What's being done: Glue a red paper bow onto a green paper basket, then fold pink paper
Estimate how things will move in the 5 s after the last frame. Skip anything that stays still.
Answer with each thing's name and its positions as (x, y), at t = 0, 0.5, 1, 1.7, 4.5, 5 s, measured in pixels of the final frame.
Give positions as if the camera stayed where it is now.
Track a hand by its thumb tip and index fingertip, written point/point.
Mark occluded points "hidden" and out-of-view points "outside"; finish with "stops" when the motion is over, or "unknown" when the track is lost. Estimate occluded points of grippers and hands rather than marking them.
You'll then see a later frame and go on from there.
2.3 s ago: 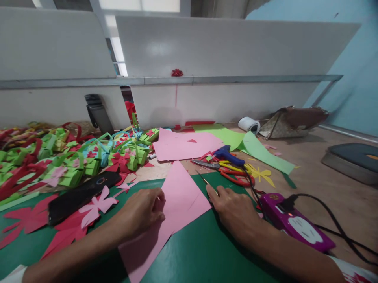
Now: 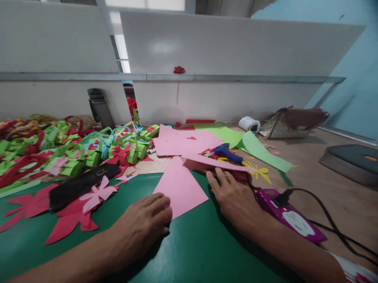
folded pink paper sheet: (180, 191) (173, 201) (168, 202) (163, 197) (171, 238) (170, 233)
long pink paper strip: (216, 164) (215, 171) stops
left hand: (168, 225)/(169, 226) (163, 233)/(157, 227) (159, 234)/(153, 233) (163, 221)/(161, 231) (135, 263)/(149, 264) unknown
right hand: (219, 189)/(208, 175) (206, 210)/(204, 208) (200, 216)/(201, 220) (197, 219)/(196, 222) outside/(193, 243) (232, 269)/(194, 249)

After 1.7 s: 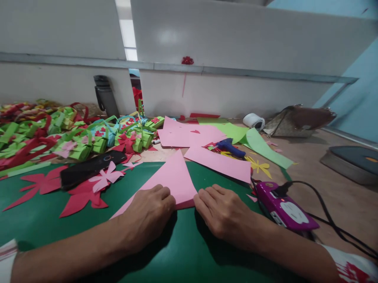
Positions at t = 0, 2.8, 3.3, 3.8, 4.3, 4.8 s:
folded pink paper sheet: (168, 182) (176, 218) (175, 214) (176, 199) (178, 208) (176, 210)
left hand: (168, 204)/(166, 213) (145, 235)/(155, 239) unknown
right hand: (201, 202)/(199, 206) (233, 258)/(197, 223) (231, 246)/(197, 228) (212, 182)/(211, 170) (196, 181)/(197, 166) (195, 197)/(191, 197)

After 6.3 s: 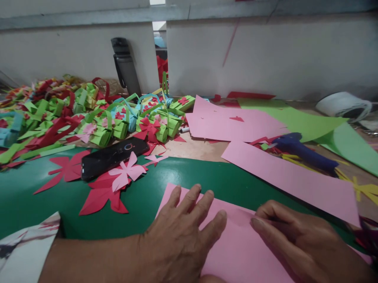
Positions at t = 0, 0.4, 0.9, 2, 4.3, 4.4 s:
right hand: (252, 217)/(261, 236) (254, 217)/(264, 235) (253, 216)/(262, 233) (253, 214)/(262, 234) (302, 258)/(285, 264) (299, 257)/(283, 263)

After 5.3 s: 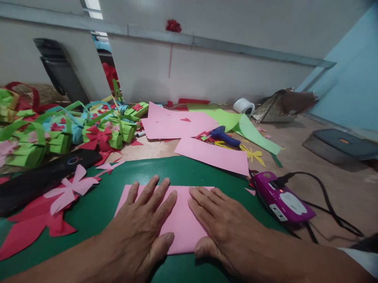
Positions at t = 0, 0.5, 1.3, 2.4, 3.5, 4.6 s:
folded pink paper sheet: (179, 219) (170, 218) (170, 217) (175, 214) (170, 216) (172, 211)
left hand: (173, 234)/(178, 195) (191, 274)/(187, 211) outside/(156, 203) (182, 247)/(187, 203) (177, 254)/(190, 210) outside/(212, 242)
right hand: (189, 255)/(187, 202) (190, 272)/(185, 205) (192, 264)/(184, 205) (200, 241)/(184, 203) (222, 275)/(208, 209) outside/(202, 237)

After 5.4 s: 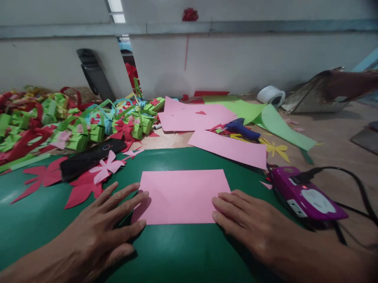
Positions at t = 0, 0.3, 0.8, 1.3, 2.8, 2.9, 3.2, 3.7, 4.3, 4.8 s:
folded pink paper sheet: (182, 196) (180, 180) (179, 174) (179, 175) (179, 175) (180, 175) (180, 175) (180, 175) (181, 174) (182, 171)
left hand: (131, 242)/(149, 227) (148, 217)/(155, 203) (181, 221)/(185, 202) (178, 216)/(183, 203) (179, 210)/(181, 201) (171, 206)/(176, 201) (157, 206)/(163, 201) (126, 204)/(137, 200) (175, 232)/(179, 186) (195, 252)/(199, 189)
right hand: (235, 230)/(211, 217) (217, 199)/(204, 195) (207, 202)/(189, 197) (235, 203)/(209, 200) (214, 187)/(216, 200) (214, 186)/(216, 200) (212, 186)/(217, 200) (213, 187)/(215, 199) (212, 186)/(214, 200) (201, 211)/(196, 194)

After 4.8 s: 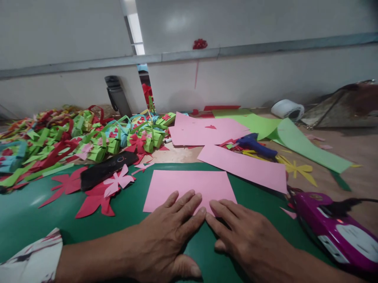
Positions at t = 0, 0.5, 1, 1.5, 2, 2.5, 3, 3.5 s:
left hand: outside/(208, 210) (192, 272)/(204, 216) (152, 241)/(170, 213) (136, 239)/(148, 218) (188, 215)/(178, 221) (184, 212)/(177, 220) (185, 213)/(177, 217) (195, 216)/(176, 221)
right hand: (209, 237)/(205, 216) (210, 240)/(201, 218) (239, 242)/(235, 227) (250, 237)/(253, 231) (193, 217)/(208, 224) (205, 220)/(221, 228) (235, 220)/(256, 236) (227, 218)/(240, 234)

